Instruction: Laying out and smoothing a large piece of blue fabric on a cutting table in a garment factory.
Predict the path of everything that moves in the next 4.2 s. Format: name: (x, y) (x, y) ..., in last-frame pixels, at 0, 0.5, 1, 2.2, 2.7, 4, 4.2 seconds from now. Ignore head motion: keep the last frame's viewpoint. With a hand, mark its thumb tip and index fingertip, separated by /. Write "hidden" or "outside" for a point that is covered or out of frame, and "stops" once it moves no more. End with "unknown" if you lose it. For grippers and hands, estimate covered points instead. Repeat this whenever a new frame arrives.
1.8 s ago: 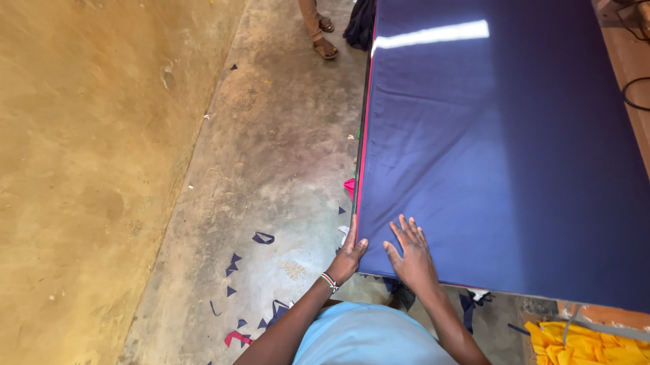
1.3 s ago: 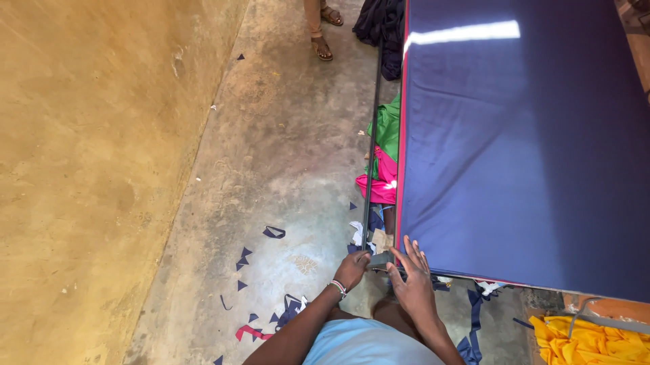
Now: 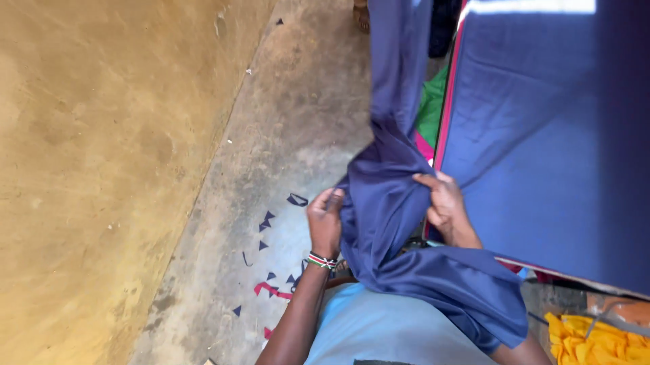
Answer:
large navy blue fabric sheet: (391, 152) (385, 135) (385, 137) (402, 107) (403, 108) (403, 121) (425, 119)
left hand: (337, 191)/(343, 187) (302, 180)/(306, 179) (301, 155)/(304, 152) (359, 160)/(366, 162) (399, 147)/(382, 138) (385, 190)/(383, 187) (397, 180)/(395, 179)
right hand: (415, 176)/(414, 171) (456, 241)/(449, 238) (448, 289)/(444, 271) (435, 192)/(440, 194) (390, 244)/(405, 253) (394, 216)/(396, 218) (407, 202)/(409, 205)

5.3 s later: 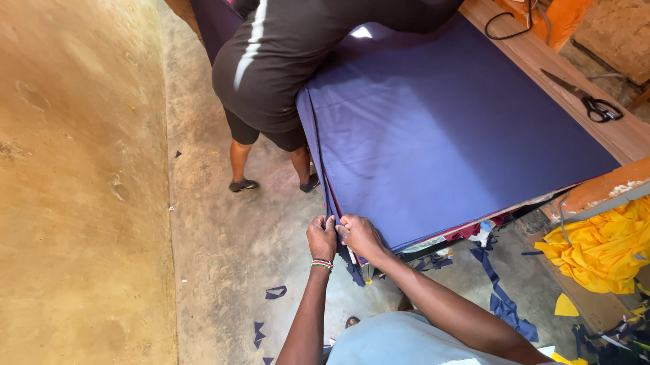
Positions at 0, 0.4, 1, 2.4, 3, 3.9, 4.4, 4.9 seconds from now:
large navy blue fabric sheet: (313, 132) (309, 134) (310, 132) (305, 126) (284, 164) (252, 130) (266, 130) (254, 144)
left hand: (330, 218)/(331, 225) (330, 219)/(332, 226) (331, 219)/(332, 227) (328, 221)/(330, 223) (294, 242)/(294, 240) (302, 213)/(304, 210) (299, 218)/(303, 213) (295, 219)/(299, 215)
right hand: (339, 229)/(341, 231) (340, 229)/(340, 231) (341, 230)/(342, 232) (342, 229)/(341, 230) (346, 227)/(347, 222) (310, 227)/(306, 223) (309, 228)/(305, 224) (306, 230)/(304, 226)

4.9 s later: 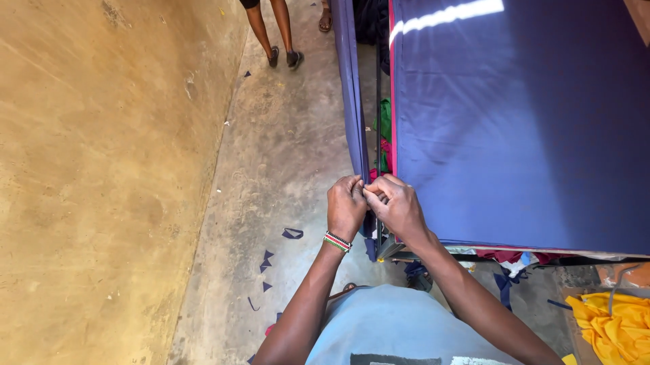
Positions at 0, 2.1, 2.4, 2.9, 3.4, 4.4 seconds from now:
large navy blue fabric sheet: (350, 91) (321, 57) (432, 66) (522, 71) (544, 82) (544, 155)
left hand: (359, 180)/(363, 177) (107, 153)/(120, 151) (258, 171)/(260, 174) (370, 179)/(372, 184) (388, 189)/(391, 195) (390, 211)/(390, 213)
right hand: (367, 194)/(367, 189) (492, 174)/(500, 169) (634, 153)/(646, 156) outside outside outside

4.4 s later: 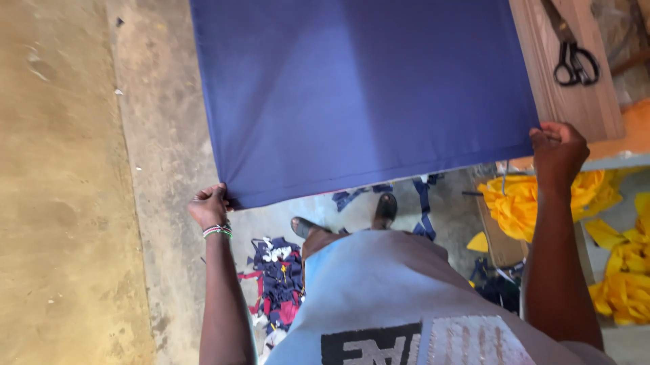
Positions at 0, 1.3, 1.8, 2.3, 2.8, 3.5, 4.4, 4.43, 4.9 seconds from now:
large navy blue fabric sheet: (366, 81) (367, 98) (369, 86) (357, 55) outside (339, 3) (352, 19) (352, 28) (340, 42)
left hand: (222, 184)/(222, 187) (223, 193)/(220, 196) (225, 195)/(221, 197) (225, 194)/(222, 197) (258, 154)/(233, 139) (253, 159)/(232, 145) (221, 179)/(216, 177) (220, 179)/(215, 177) (228, 181)/(222, 176)
right hand: (534, 132)/(541, 125) (533, 141)/(540, 139) (534, 142)/(542, 140) (543, 146)/(539, 139) (528, 125)/(542, 105) (503, 111)/(505, 96) (541, 115)/(539, 106) (541, 115)/(541, 105) (575, 107)/(560, 103)

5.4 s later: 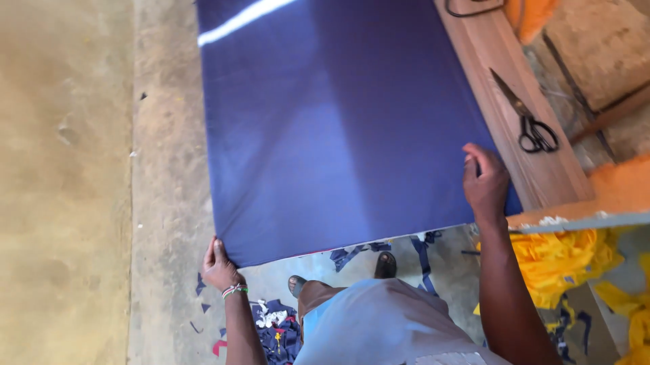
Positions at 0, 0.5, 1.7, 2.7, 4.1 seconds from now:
large navy blue fabric sheet: (340, 112) (323, 98) (302, 96) stops
left hand: (216, 242)/(209, 240) (214, 244)/(211, 241) (216, 239)/(228, 231) stops
right hand: (472, 158)/(468, 150) (457, 168)/(454, 161) (416, 198)/(416, 189) (409, 198)/(407, 190) (408, 198)/(407, 190)

